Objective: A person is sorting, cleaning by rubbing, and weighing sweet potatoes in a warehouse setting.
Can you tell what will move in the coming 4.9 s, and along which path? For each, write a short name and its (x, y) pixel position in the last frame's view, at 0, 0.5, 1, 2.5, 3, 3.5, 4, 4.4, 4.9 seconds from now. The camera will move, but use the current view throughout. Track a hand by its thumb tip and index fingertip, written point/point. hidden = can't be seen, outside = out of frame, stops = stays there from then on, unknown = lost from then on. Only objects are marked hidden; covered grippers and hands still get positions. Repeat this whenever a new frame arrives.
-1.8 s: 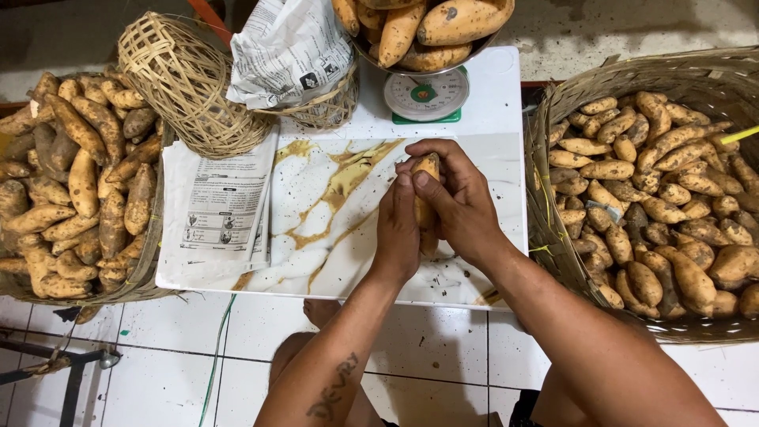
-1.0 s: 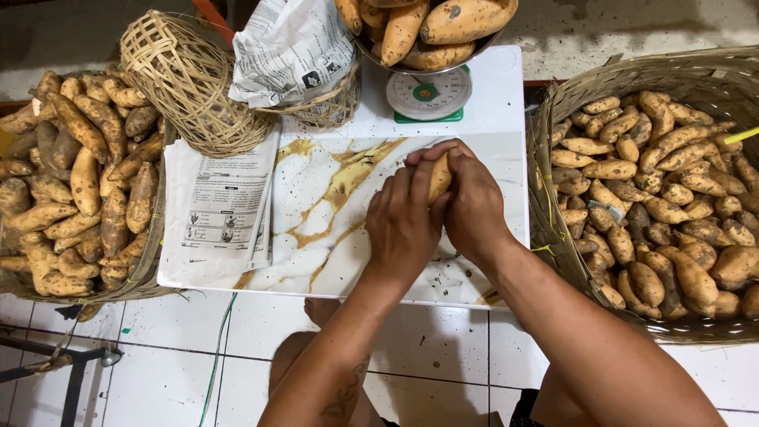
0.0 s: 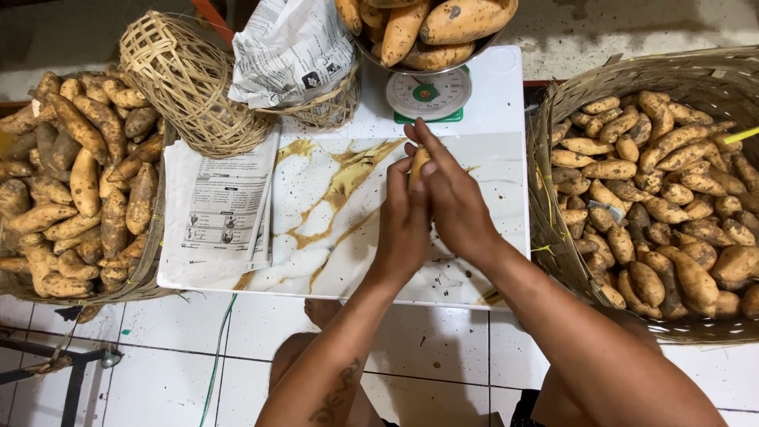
tapered orange sweet potato: (420, 192) (428, 200) (418, 196) (405, 199) (402, 190) (395, 181) (395, 197) (391, 186) (395, 184)
left hand: (414, 172)/(421, 158) (389, 159)/(411, 157) (399, 168)/(419, 168) (404, 159)/(409, 163) (367, 152)/(392, 155) (373, 158)/(380, 145) (378, 147)/(400, 138) (390, 152)/(385, 142) (405, 163)/(370, 147)
right hand: (427, 164)/(417, 122) (430, 169)/(428, 120) (408, 177)/(420, 122) (398, 198)/(407, 133) (396, 196)/(406, 141) (409, 211)/(400, 150) (416, 209)/(394, 182) (407, 204)/(401, 188) (415, 217)/(405, 187)

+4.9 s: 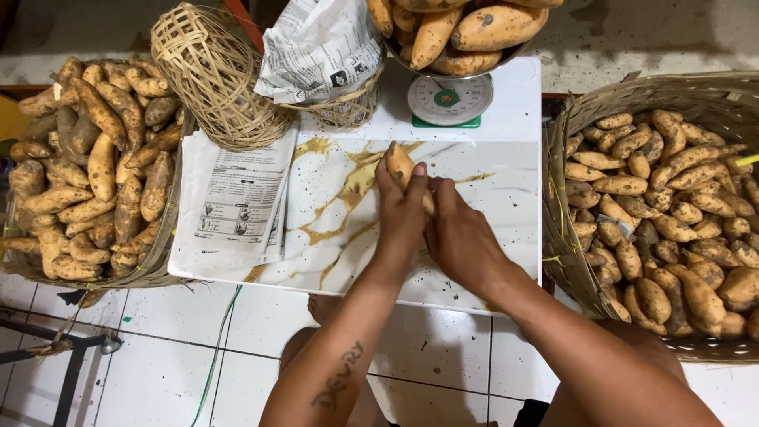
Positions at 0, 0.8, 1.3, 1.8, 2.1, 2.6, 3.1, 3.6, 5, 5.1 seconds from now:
tapered orange sweet potato: (412, 186) (431, 173) (422, 199) (446, 168) (440, 169) (450, 154) (443, 170) (436, 185) (449, 224) (452, 224)
left hand: (423, 166)/(388, 150) (455, 184)/(408, 147) (397, 154)/(425, 141) (471, 184)/(431, 143) (461, 186)/(424, 142) (471, 191)/(437, 144) (460, 182)/(420, 145) (447, 174)/(415, 136) (427, 173)/(465, 164) (429, 170)/(476, 164)
right hand: (431, 219)/(422, 190) (453, 189)/(443, 179) (449, 192)/(413, 205) (475, 169)/(451, 169) (453, 181)/(446, 170) (452, 164)/(459, 138) (452, 177)/(456, 152) (443, 187)/(446, 149) (447, 174)/(442, 129) (456, 163)/(439, 127)

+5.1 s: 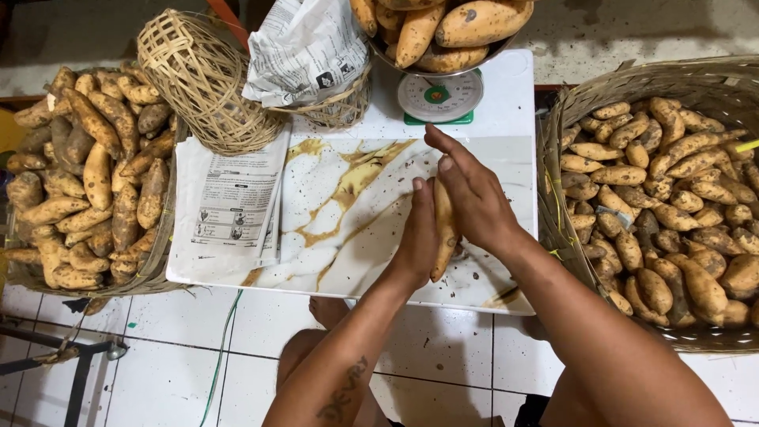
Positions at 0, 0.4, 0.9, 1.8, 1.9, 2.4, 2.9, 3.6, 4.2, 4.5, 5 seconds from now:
tapered orange sweet potato: (445, 222) (437, 215) (432, 203) (438, 204) (425, 195) (435, 201) (428, 200) (415, 195) (430, 205) (422, 197) (422, 197)
left hand: (418, 168)/(468, 160) (403, 173)/(445, 168) (410, 168)/(450, 171) (416, 156)/(451, 152) (414, 158)/(448, 153) (407, 166)/(433, 163) (411, 168)/(433, 166) (413, 171)/(431, 172) (422, 160)/(441, 167) (420, 162)/(433, 160) (415, 173)/(430, 166)
right hand: (446, 160)/(429, 124) (436, 171)/(432, 125) (420, 182)/(425, 126) (440, 161)/(431, 142) (423, 187)/(430, 132) (424, 185)/(429, 136) (423, 187)/(427, 135) (416, 203)/(413, 145) (438, 178)/(429, 134) (409, 214)/(409, 156) (409, 204)/(409, 152)

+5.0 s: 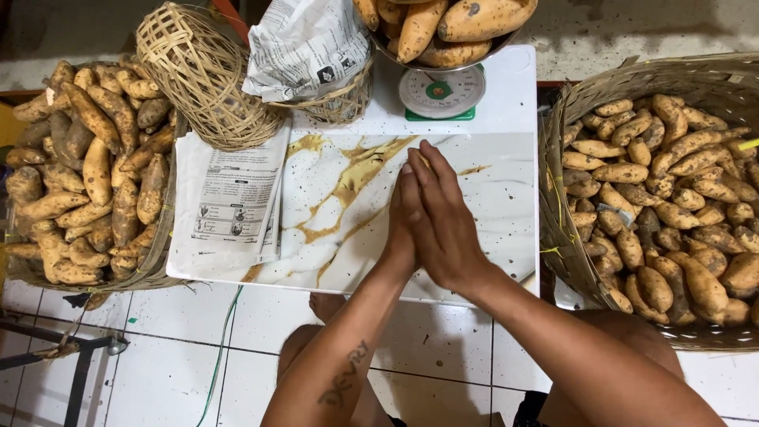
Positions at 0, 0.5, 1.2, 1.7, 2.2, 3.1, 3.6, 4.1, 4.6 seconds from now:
tapered orange sweet potato: (423, 196) (420, 196) (440, 213) (440, 212) (437, 208) (424, 188) (393, 174) (394, 190) (398, 188)
left hand: (417, 171)/(432, 163) (418, 160)/(427, 171) (416, 161)/(423, 176) (433, 172)/(440, 179) (411, 164)/(416, 162) (408, 162)/(417, 159) (365, 164)/(367, 154) (390, 148)/(392, 141) (393, 150)/(391, 144)
right hand: (411, 202)/(411, 150) (410, 208)/(418, 151) (457, 161)/(427, 134) (459, 162)/(430, 134) (458, 160)/(435, 123) (402, 207)/(418, 148) (412, 216)/(406, 153) (405, 219)/(395, 167) (405, 207)/(399, 182)

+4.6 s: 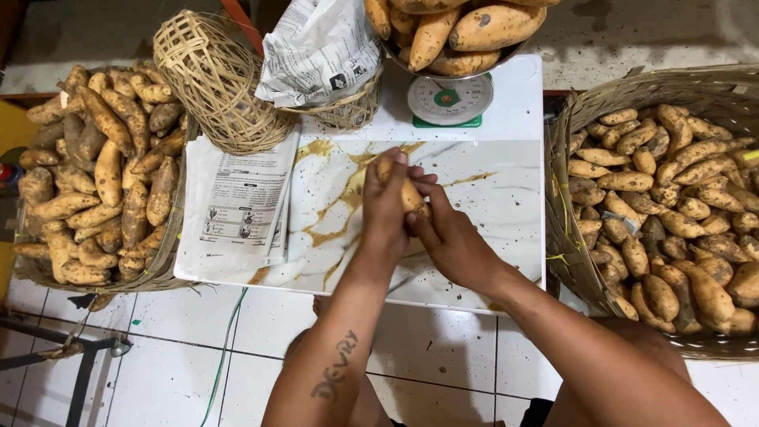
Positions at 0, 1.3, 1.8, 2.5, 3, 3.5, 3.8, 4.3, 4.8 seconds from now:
tapered orange sweet potato: (406, 192) (401, 176) (405, 180) (465, 212) (462, 181) (478, 196) (472, 184) (415, 173) (407, 192)
left hand: (401, 155)/(398, 150) (379, 152)/(398, 156) (403, 159)/(422, 162) (476, 211)/(457, 178) (464, 178)/(459, 185) (492, 199)/(480, 239) (473, 205)/(458, 177) (412, 158)/(411, 153) (393, 157)/(399, 150)
right hand: (412, 211)/(407, 187) (398, 246)/(399, 195) (398, 234)/(404, 175) (480, 135)/(457, 122) (459, 153)/(455, 134) (500, 126)/(480, 124) (521, 119)/(496, 122) (442, 170)/(428, 165) (417, 206)/(412, 181)

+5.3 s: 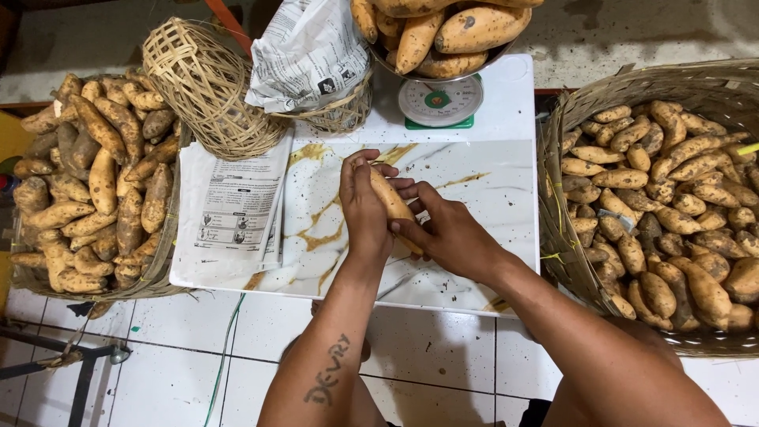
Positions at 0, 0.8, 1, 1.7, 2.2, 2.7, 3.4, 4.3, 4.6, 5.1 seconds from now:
tapered orange sweet potato: (394, 208) (385, 217) (386, 220) (404, 191) (398, 190) (450, 141) outside outside stops
left hand: (359, 161)/(373, 154) (334, 147)/(367, 170) (337, 149)/(367, 161) (417, 170)/(390, 161) (374, 158)/(391, 148) (465, 191)/(422, 124) (435, 14)/outside (434, 23)/outside (434, 24)/outside (435, 28)/outside
right hand: (396, 222)/(399, 197) (395, 212)/(386, 216) (390, 211)/(386, 226) (416, 211)/(406, 163) (401, 211)/(391, 183) (438, 166)/(454, 115) outside outside outside outside

